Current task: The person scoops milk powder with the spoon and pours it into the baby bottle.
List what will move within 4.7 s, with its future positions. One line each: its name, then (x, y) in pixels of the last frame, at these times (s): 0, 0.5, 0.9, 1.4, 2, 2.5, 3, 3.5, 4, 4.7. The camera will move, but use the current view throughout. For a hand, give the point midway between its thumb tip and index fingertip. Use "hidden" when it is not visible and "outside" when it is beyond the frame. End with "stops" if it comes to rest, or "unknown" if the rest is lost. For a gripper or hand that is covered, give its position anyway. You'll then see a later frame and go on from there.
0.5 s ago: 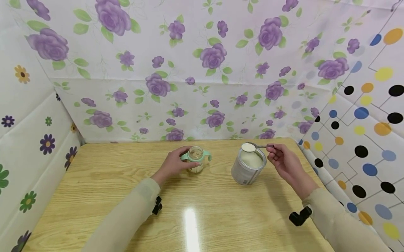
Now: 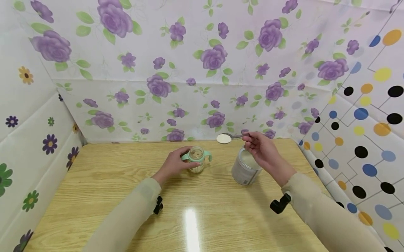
dark metal spoon: (234, 137) (214, 135) (209, 141) (205, 146) stops
right hand: (244, 133) (224, 131) (217, 136) (213, 140) (209, 140) (206, 140) stops

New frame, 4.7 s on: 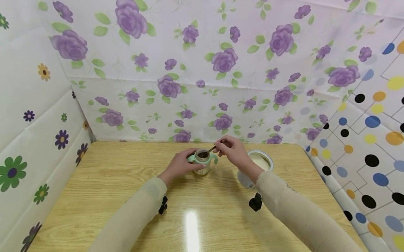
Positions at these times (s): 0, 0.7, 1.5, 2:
dark metal spoon: (211, 150) (236, 136) (269, 155) (266, 162)
right hand: (213, 144) (244, 131) (276, 150) (271, 156)

